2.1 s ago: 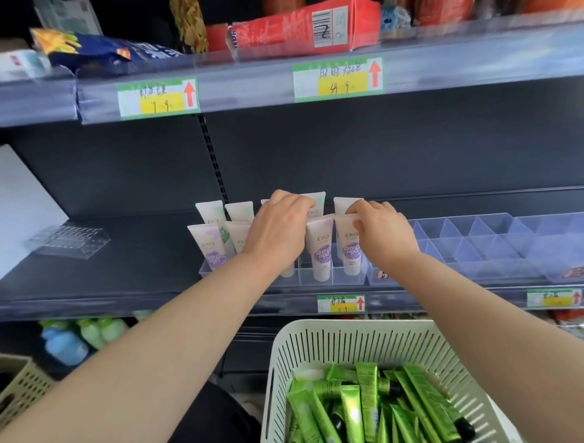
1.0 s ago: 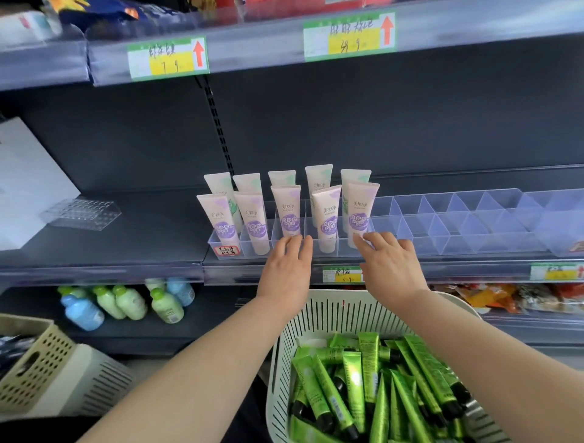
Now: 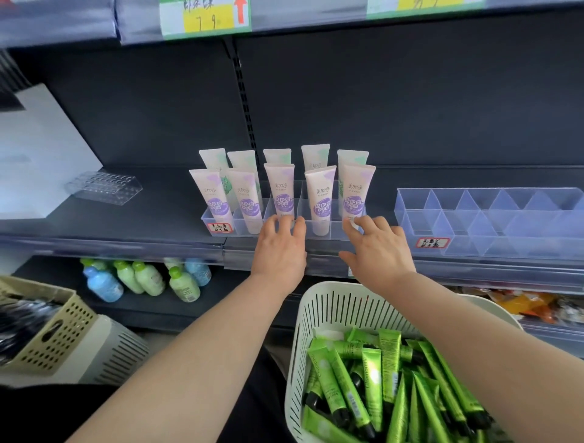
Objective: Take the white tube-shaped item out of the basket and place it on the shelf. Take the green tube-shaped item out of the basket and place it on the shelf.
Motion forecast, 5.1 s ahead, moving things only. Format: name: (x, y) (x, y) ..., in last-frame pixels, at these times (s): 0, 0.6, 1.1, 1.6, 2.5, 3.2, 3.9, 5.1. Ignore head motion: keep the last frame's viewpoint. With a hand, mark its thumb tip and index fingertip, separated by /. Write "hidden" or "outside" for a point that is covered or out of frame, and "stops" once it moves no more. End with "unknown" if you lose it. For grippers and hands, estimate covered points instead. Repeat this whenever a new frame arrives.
clear divided tray: (497, 222) (497, 222) (499, 219) (459, 221) (443, 224) stops
green tube with black cap: (432, 410) (432, 410) (432, 410) (432, 410) (432, 410) (432, 410) (458, 416) (516, 151)
green tube with black cap: hidden hidden hidden hidden hidden (451, 399) (468, 362) (537, 188)
left hand: (305, 249)/(298, 213) (317, 254)/(319, 224) (452, 262)/(468, 225) (401, 254)/(415, 229) (369, 321)/(378, 324) (365, 350)/(380, 345) (436, 381)/(435, 383) (493, 119)/(507, 122)
right hand: (340, 247)/(346, 215) (371, 251)/(375, 215) (495, 267)/(516, 229) (468, 269)/(459, 227) (473, 330)/(442, 316) (453, 367)/(428, 332) (474, 338)/(465, 328) (569, 159)/(552, 156)

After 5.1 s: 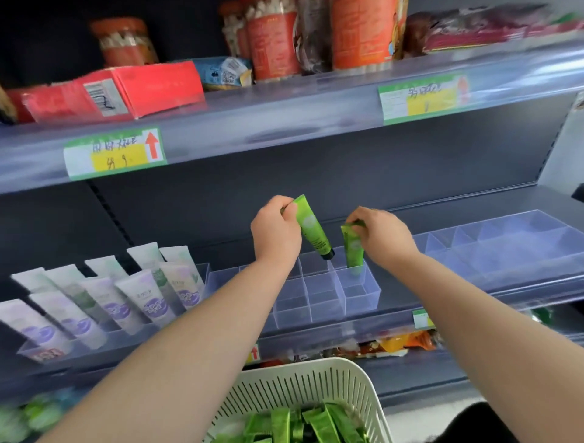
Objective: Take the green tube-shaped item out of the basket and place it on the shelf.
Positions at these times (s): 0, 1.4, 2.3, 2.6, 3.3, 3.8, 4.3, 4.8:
green tube with black cap: (312, 227) (337, 236) stops
green tube with black cap: (353, 247) (360, 236) stops
green tube with black cap: outside outside outside outside (286, 427) (272, 433) (269, 325) (270, 259)
green tube with black cap: hidden hidden hidden outside (329, 439) (315, 421) (320, 285) (317, 242)
left hand: (288, 204)/(298, 205) (309, 258)/(314, 242) (269, 425)/(272, 410) (264, 425)/(268, 411) (272, 429)/(279, 407) (271, 392)/(279, 388) (248, 281)/(262, 278) (244, 229)/(254, 227)
right hand: (360, 223)/(351, 221) (361, 283)/(340, 267) (315, 436)/(316, 410) (327, 438)/(315, 413) (325, 417)/(310, 405) (318, 402)/(310, 392) (331, 261)/(320, 254) (325, 215)/(319, 211)

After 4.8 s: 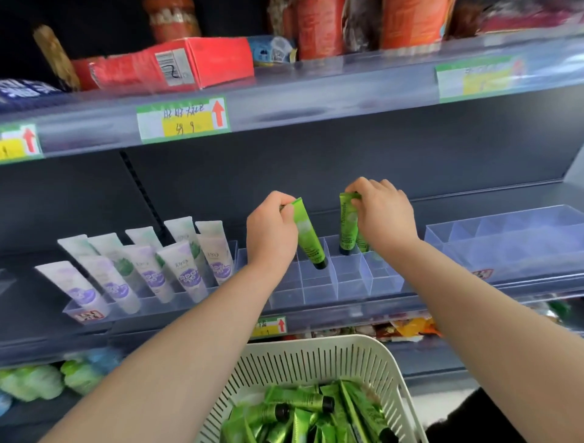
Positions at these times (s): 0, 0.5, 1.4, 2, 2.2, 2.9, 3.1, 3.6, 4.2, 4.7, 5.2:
green tube with black cap: (308, 234) (325, 214) (333, 228) stops
green tube with black cap: (348, 223) (350, 236) (350, 235) stops
green tube with black cap: (300, 427) (300, 427) (300, 427) (300, 427) (300, 427) (300, 427) (300, 427) outside (301, 392) (299, 252) (305, 226)
green tube with black cap: outside outside outside outside outside outside outside (342, 435) (337, 386) (342, 258) (348, 253)
left hand: (282, 205)/(292, 203) (305, 187)/(314, 184) (326, 207)/(329, 197) (303, 340)/(308, 325) (286, 382)/(287, 365) (281, 423)/(284, 408) (285, 419)/(289, 402) (302, 422)/(306, 415) (291, 354)/(298, 354) (268, 224)/(280, 223) (288, 200)/(298, 199)
right hand: (360, 196)/(353, 193) (367, 222)/(348, 212) (368, 241)/(353, 218) (343, 351)/(325, 329) (346, 384)/(319, 362) (325, 440)/(325, 436) (329, 423)/(330, 420) (349, 402)/(341, 389) (340, 356)/(335, 353) (354, 223)/(345, 220) (348, 223)/(340, 222)

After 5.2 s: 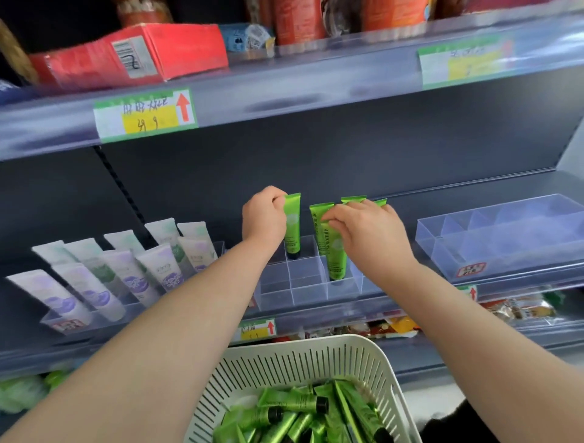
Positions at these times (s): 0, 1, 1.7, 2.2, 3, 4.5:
green tube with black cap: (336, 251) (294, 232) (289, 249) (287, 261) stops
green tube with black cap: hidden hidden hidden outside outside (320, 397)
left hand: (273, 198)/(284, 196) (266, 232)/(274, 220) (268, 262)/(279, 249) (271, 377)/(282, 362) (243, 428)/(250, 400) (274, 366)/(280, 358)
right hand: (334, 221)/(326, 220) (303, 202)/(291, 201) (303, 237)/(297, 235) (323, 391)/(308, 380) outside/(315, 438) (319, 364)/(313, 359)

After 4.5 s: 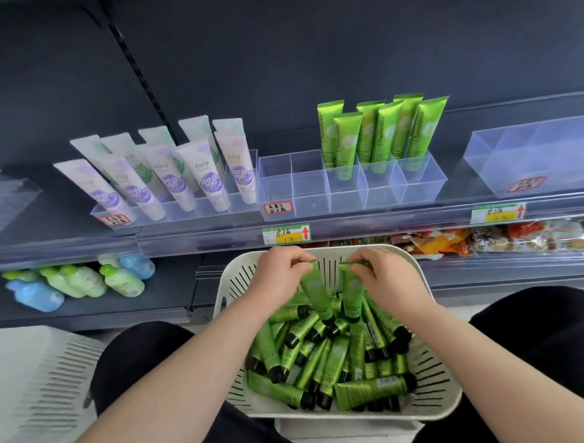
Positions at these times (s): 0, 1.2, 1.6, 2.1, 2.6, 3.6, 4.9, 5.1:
green tube with black cap: (317, 292) (303, 137) stops
green tube with black cap: (352, 291) (357, 136) (334, 118) (302, 131) (304, 144) (308, 153) stops
green tube with black cap: hidden hidden hidden hidden hidden (304, 306) (304, 306) (316, 300)
left hand: (310, 263)/(316, 257) (291, 104)/(302, 103) (286, 105)/(294, 90) (275, 141)/(286, 130) (281, 151)/(292, 140) (277, 306)/(281, 293) (303, 307)/(297, 299) (301, 333)/(299, 309)
right hand: (354, 263)/(348, 259) (362, 114)/(352, 112) (345, 86)/(338, 86) (317, 103)/(305, 99) (320, 119)/(309, 108) (348, 300)/(331, 288) (350, 297)/(359, 297) (349, 295)/(359, 298)

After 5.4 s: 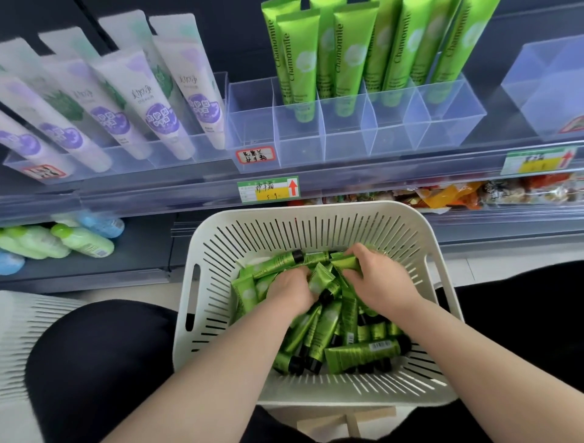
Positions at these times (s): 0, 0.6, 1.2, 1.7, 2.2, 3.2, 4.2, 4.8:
green tube with black cap: (319, 280) (298, 258) outside (231, 43) (224, 58) stops
green tube with black cap: (349, 272) (349, 239) (320, 64) (308, 82) (284, 64) (256, 79) (256, 72) (256, 72)
left hand: (315, 293)/(307, 271) (308, 229)/(302, 213) outside outside outside (189, 101)/(214, 82) (277, 268)/(287, 257) (278, 288)/(286, 280)
right hand: (344, 265)/(345, 250) (352, 225)/(347, 211) outside (311, 15)/outside outside (250, 26)/(235, 10) (360, 248)/(339, 235) (373, 298)/(341, 289)

